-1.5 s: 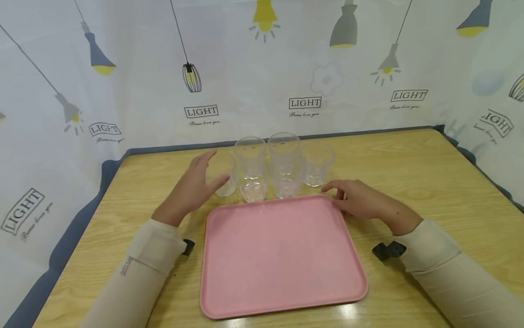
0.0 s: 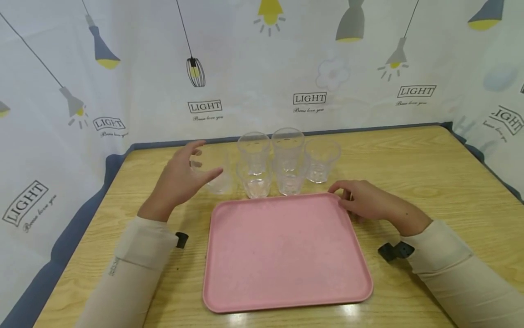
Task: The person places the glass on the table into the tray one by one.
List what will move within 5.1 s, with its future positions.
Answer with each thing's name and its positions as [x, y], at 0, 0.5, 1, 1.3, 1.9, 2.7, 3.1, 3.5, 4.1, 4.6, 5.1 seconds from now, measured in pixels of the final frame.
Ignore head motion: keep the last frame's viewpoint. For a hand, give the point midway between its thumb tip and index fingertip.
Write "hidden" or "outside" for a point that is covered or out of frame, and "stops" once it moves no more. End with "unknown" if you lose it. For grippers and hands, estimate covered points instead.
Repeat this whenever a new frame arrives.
clear glass tumbler: [213, 170] [214, 174] [219, 185] [222, 192] [229, 204] [231, 205] [231, 205] [234, 208] stops
left hand: [219, 155] [220, 160] [226, 174] [229, 180] [233, 195] [234, 199] [235, 200] [239, 185] [254, 166] [259, 167] [258, 167]

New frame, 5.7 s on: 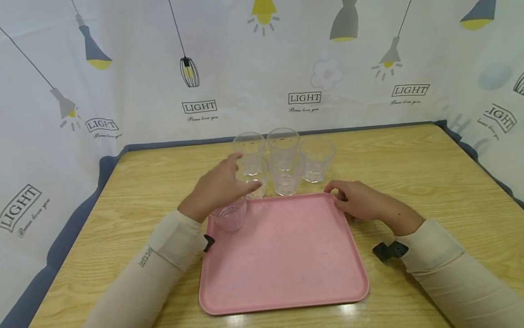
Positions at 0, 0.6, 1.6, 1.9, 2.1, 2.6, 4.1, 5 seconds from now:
clear glass tumbler: [251, 179] [251, 177] [247, 166] [245, 161] [245, 159] [247, 165] [241, 214] [230, 243]
left hand: [253, 168] [252, 168] [251, 158] [249, 155] [250, 155] [251, 161] [244, 210] [234, 236]

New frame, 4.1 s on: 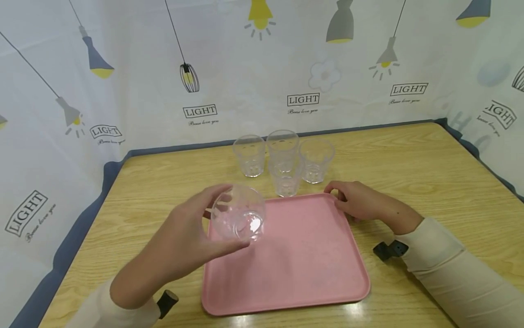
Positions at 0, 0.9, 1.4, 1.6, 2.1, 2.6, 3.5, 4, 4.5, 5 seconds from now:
clear glass tumbler: [241, 215] [231, 244] [229, 252] stops
left hand: [243, 211] [234, 236] [231, 244] [231, 244] [230, 244] [227, 230] [208, 184] [225, 160] [237, 150] [245, 149]

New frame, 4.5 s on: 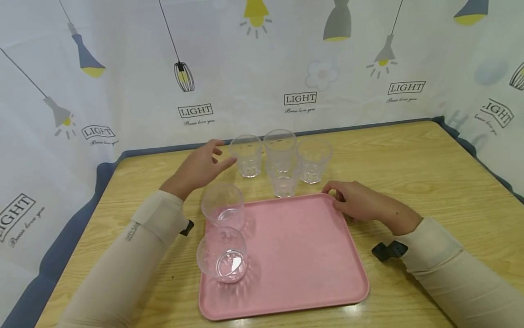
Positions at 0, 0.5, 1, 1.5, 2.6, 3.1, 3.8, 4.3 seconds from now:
clear glass tumbler: [247, 156] [247, 156] [247, 156] [247, 156] [246, 163] [244, 165] [243, 159] [247, 168]
left hand: [233, 150] [242, 150] [245, 148] [245, 149] [248, 154] [246, 157] [244, 151] [249, 160]

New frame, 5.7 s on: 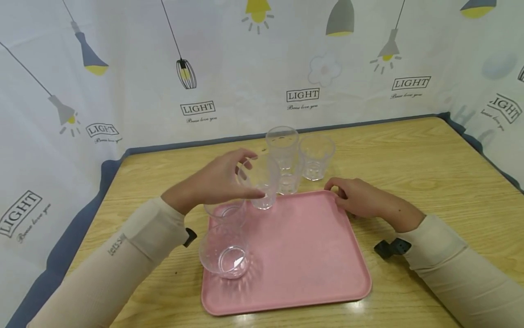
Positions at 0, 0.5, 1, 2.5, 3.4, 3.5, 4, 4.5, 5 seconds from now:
clear glass tumbler: [260, 182] [267, 194] [268, 196] [270, 201] stops
left hand: [263, 174] [268, 185] [270, 188] [247, 167] [218, 195] [218, 200] [219, 206] [223, 211] [223, 211]
right hand: [327, 194] [326, 194] [326, 195] [326, 195] [325, 195] [325, 195] [326, 195] [326, 195] [329, 159]

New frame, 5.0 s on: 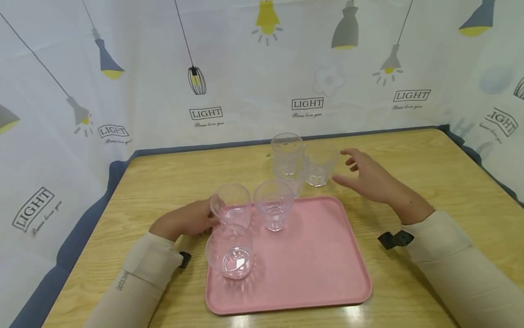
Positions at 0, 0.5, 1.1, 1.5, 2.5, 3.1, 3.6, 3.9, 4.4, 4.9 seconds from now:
clear glass tumbler: [319, 164] [319, 164] [319, 164] [320, 164] [326, 168] [328, 167] [323, 177] [319, 184] [313, 195] [304, 210]
right hand: [332, 165] [322, 158] [322, 155] [323, 159] [323, 160] [326, 156] [317, 168] [314, 175] [308, 188] [299, 204]

